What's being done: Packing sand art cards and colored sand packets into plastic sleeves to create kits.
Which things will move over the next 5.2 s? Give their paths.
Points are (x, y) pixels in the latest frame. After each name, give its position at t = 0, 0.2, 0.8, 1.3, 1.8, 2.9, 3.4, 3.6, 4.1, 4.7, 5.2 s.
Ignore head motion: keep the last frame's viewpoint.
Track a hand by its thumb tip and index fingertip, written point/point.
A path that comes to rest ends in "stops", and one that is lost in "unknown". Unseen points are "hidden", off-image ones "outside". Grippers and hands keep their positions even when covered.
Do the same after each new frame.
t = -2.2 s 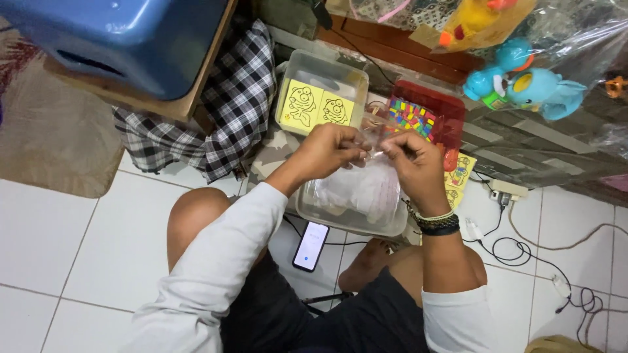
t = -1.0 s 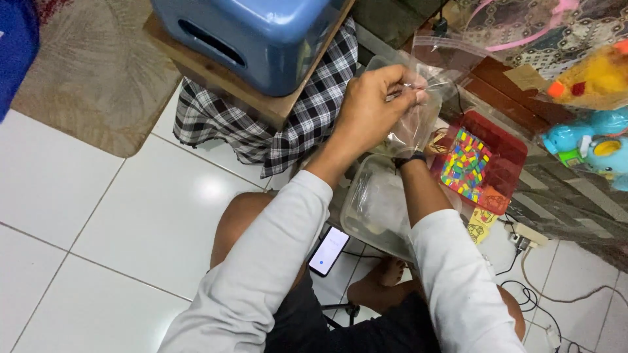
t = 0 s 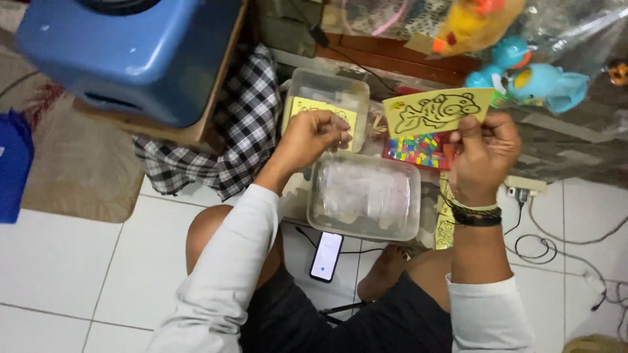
clear plastic sleeve: (361, 137) (380, 147) (393, 132) (393, 130) (383, 140) (369, 147) (377, 143) (374, 146) (379, 159) (375, 163) (380, 160)
yellow fish sand art card: (437, 111) (434, 111) (414, 122) (403, 127) (384, 143) (365, 159) (374, 156) (370, 157) (373, 164) (371, 166) (377, 166)
left hand: (345, 136)/(346, 132) (362, 154)/(367, 145) (363, 154)/(365, 148) (360, 147)/(365, 145) (365, 152)/(363, 151) (366, 148)/(369, 144) (363, 160)/(362, 158) (360, 158)/(358, 157) (356, 168)/(356, 168) (352, 172)/(360, 166) (356, 170)/(353, 170)
right hand: (467, 119)/(477, 126) (453, 111)/(458, 120) (434, 119)/(436, 107) (422, 122)/(426, 105) (401, 133)/(403, 128) (376, 159)/(380, 140) (387, 143)/(390, 134) (385, 149)/(386, 139) (404, 159)/(398, 153) (389, 172)/(388, 164) (395, 167)/(395, 161)

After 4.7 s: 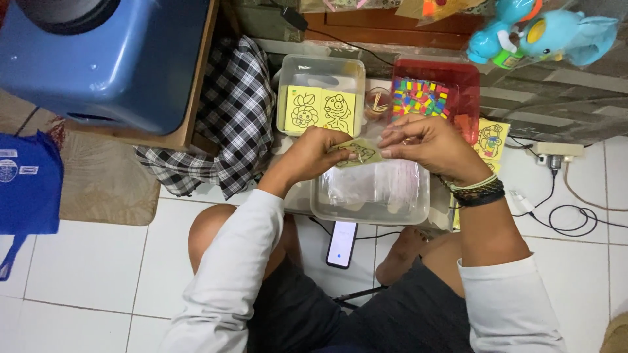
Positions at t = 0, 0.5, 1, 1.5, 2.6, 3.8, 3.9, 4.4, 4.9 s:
clear plastic sleeve: (369, 147) (374, 143) (368, 141) (369, 128) (349, 110) (386, 129) (389, 129) (388, 132) (384, 136)
yellow fish sand art card: (359, 152) (365, 152) (357, 151) (360, 145) (338, 128) (368, 139) (371, 138) (370, 140) (369, 143)
bunch of colored sand packets: hidden hidden hidden hidden (432, 127) (446, 117) (442, 120) (423, 120) (417, 126)
left hand: (347, 158)/(355, 151) (350, 156)/(347, 156) (350, 148)/(353, 142) (352, 140)/(355, 133) (331, 132)/(329, 130) (353, 143)/(361, 132) (357, 142)/(364, 136) stops
right hand: (385, 155)/(383, 146) (391, 149)/(391, 142) (393, 127)/(385, 140) (388, 130)/(386, 120) (426, 139)/(431, 121) (428, 112)/(429, 105) (422, 117)/(423, 110) (407, 124)/(404, 113) (416, 121)/(413, 114)

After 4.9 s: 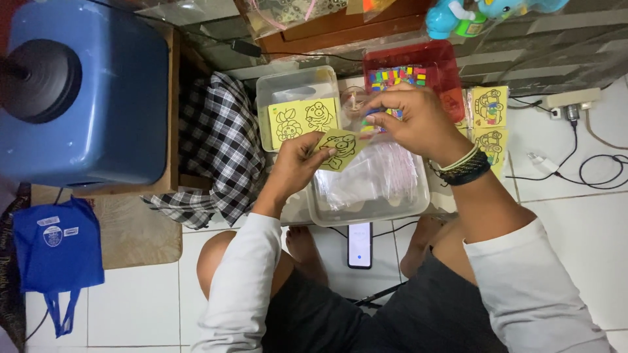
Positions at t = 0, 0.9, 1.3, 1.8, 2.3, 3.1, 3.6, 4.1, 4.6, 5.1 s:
clear plastic sleeve: (348, 140) (348, 132) (345, 132) (344, 132) (308, 102) (301, 100) (290, 104) (331, 122) (351, 139) (346, 135)
yellow fish sand art card: (339, 149) (338, 144) (337, 142) (337, 142) (304, 112) (295, 116) (288, 124) (322, 133) (342, 150) (339, 146)
bunch of colored sand packets: (373, 125) (357, 133) (352, 134) (349, 137) (307, 107) (295, 116) (292, 120) (324, 132) (346, 149) (345, 146)
thin wooden stick: hidden hidden hidden hidden hidden hidden (369, 75) (357, 102) (351, 136) hidden
left hand: (331, 153)/(335, 142) (330, 148)/(332, 140) (329, 149)/(331, 136) (327, 147)/(330, 139) (289, 125)/(287, 111) (281, 133)/(285, 119) (279, 130)/(281, 121) (308, 140)/(309, 130) (333, 158)/(334, 152) (336, 150)/(318, 158)
right hand: (370, 120)/(367, 114) (360, 115)/(357, 113) (362, 115)/(360, 117) (363, 120)/(358, 113) (369, 82)/(362, 78) (358, 102)/(360, 99) (389, 72)/(391, 73) (370, 94)/(380, 95) (357, 126)/(368, 123) (353, 126)/(355, 116)

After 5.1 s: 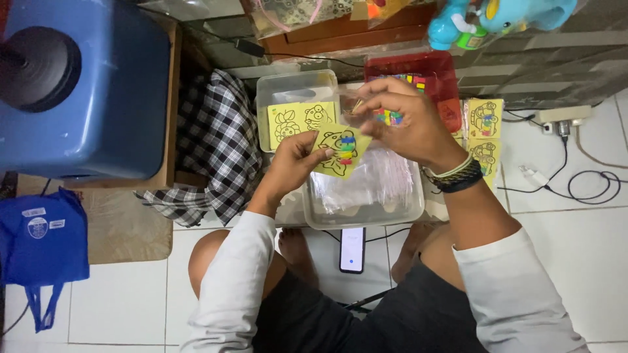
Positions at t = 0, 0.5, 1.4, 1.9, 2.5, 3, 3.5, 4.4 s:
clear plastic sleeve: (348, 139) (345, 136) (350, 129) (347, 125) (344, 138) (334, 143) (334, 143) (328, 141)
yellow fish sand art card: (341, 150) (339, 147) (344, 142) (346, 134) (344, 149) (334, 155) (333, 155) (326, 149)
bunch of colored sand packets: (346, 150) (336, 160) (346, 159) (342, 157) (341, 169) (330, 172) (328, 170) (323, 167)
left hand: (337, 154)/(319, 160) (337, 151)/(336, 145) (342, 156)/(339, 141) (344, 156)/(339, 139) (328, 138)/(323, 121) (315, 133)/(318, 126) (306, 129)/(297, 100) (316, 138)/(316, 123)
right hand: (356, 131)/(358, 120) (355, 130)/(355, 127) (359, 112)/(360, 92) (356, 114)/(359, 108) (358, 117)/(360, 117) (350, 126)/(350, 127) (354, 117)/(353, 131) (354, 118)/(361, 94)

